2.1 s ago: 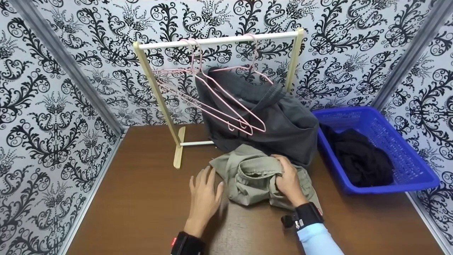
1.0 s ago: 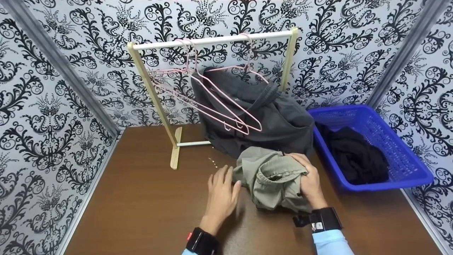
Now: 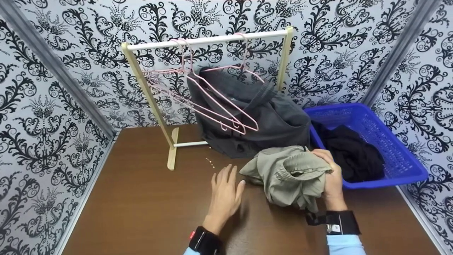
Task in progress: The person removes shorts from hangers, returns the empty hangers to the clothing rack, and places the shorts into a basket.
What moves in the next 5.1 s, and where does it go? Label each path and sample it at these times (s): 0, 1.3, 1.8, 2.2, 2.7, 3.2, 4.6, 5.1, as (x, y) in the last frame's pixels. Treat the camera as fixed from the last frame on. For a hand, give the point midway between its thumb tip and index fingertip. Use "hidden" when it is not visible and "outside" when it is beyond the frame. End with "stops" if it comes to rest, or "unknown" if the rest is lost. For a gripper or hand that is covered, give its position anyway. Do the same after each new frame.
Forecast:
khaki shorts: (290, 176) hidden hidden hidden (362, 141) (352, 144) (352, 147) (354, 147)
left hand: (241, 175) (245, 173) (247, 172) (246, 172) (245, 173) (247, 173) (252, 174) unknown

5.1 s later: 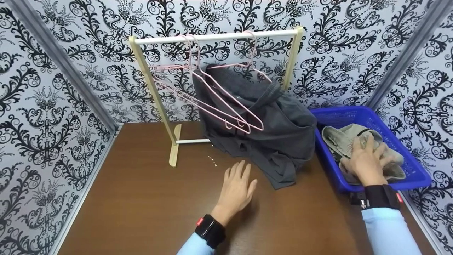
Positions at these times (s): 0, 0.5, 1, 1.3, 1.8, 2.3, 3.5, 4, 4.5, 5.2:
dark gray shorts: (263, 123) (263, 123) (263, 123) (262, 123) (261, 123) (261, 124) (268, 122) (271, 127) (271, 132) (267, 141)
pink hanger: (250, 66) (250, 66) (250, 66) (250, 66) (249, 67) (249, 67) (263, 61) (267, 71) (271, 82) (268, 100)
right hand: (350, 150) (336, 129) (317, 114) (308, 114) (298, 115) (301, 115) (318, 114) (320, 124) (321, 135) (314, 150)

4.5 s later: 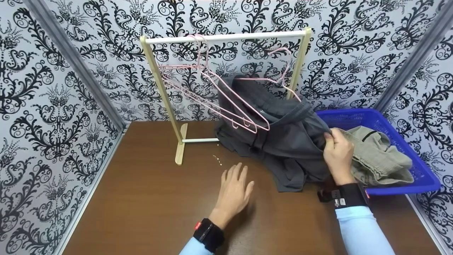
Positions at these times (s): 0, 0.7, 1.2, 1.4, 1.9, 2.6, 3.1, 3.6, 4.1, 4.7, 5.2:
dark gray shorts: (277, 132) (273, 141) (269, 148) (266, 150) (262, 156) (255, 162) (253, 167) (250, 171) (245, 174) stops
pink hanger: (278, 83) (274, 100) (269, 114) (268, 117) (263, 127) (256, 137) (250, 145) (242, 150) (236, 155) (234, 157) (243, 157)
left hand: (250, 176) (248, 175) (243, 172) (241, 170) (230, 165) (216, 154) (210, 156) (204, 159) (202, 163) (199, 163) (205, 155)
right hand: (328, 136) (320, 151) (314, 160) (312, 163) (309, 171) (305, 178) (302, 183) (297, 185) (292, 186) (289, 182) (291, 179)

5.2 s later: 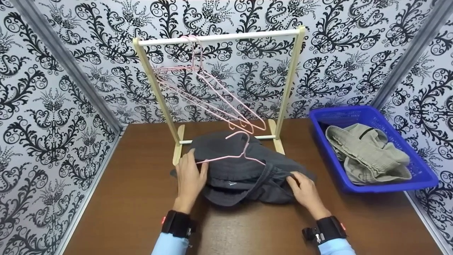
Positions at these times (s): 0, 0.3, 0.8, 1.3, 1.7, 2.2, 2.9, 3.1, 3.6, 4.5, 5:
pink hanger: (241, 158) (246, 158) (251, 158) (253, 157) stops
left hand: (202, 156) (205, 153) (211, 151) (202, 152) (200, 145) (197, 140) (194, 134) (193, 132) (187, 136) (191, 143) (191, 148)
right hand: (289, 179) (291, 184) (294, 187) stops

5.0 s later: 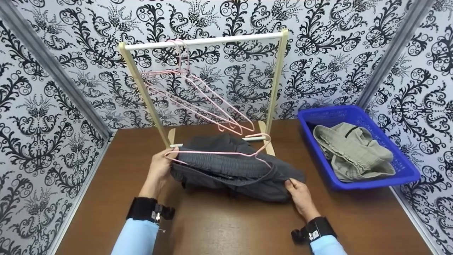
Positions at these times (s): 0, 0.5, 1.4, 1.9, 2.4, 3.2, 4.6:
left hand: (181, 151) (183, 156) (186, 168) (188, 166) (188, 165) (187, 166) (202, 170)

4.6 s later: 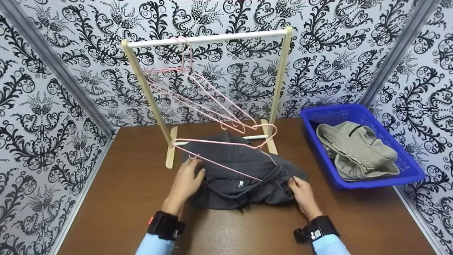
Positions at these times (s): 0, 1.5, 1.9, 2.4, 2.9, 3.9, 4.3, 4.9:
pink hanger: (241, 152) (233, 160) (230, 164) (228, 165) (226, 164) (221, 163) (218, 162) (217, 160)
left hand: (204, 168) (233, 155) (237, 159) (234, 159) (232, 158) (223, 157) (221, 156) (218, 154)
right hand: (288, 182) (291, 184) (288, 181) (280, 175) (279, 175) (288, 177) (295, 179) (294, 180)

